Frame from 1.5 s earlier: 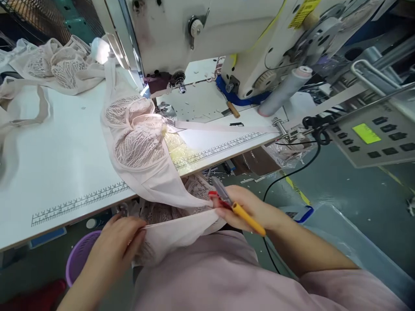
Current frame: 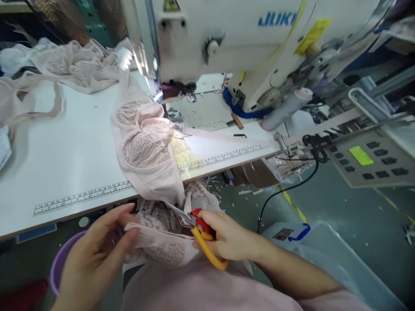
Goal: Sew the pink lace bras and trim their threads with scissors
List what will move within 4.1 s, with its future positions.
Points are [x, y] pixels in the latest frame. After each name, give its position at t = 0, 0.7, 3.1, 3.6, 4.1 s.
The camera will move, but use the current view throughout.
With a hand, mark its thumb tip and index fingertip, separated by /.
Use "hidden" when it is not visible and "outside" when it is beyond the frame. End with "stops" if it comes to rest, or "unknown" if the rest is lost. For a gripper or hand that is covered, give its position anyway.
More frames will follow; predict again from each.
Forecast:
scissors with red and orange handles: [199, 230] [244, 205] [219, 141] stops
pink lace bra: [165, 239] [208, 236] [173, 226] [181, 236] [179, 236]
left hand: [133, 233]/[132, 209] [201, 216]/[203, 187] unknown
right hand: [197, 248]/[207, 235] [217, 207]/[236, 204] [196, 228]/[191, 224] [209, 230]/[204, 228] [208, 230]/[202, 227]

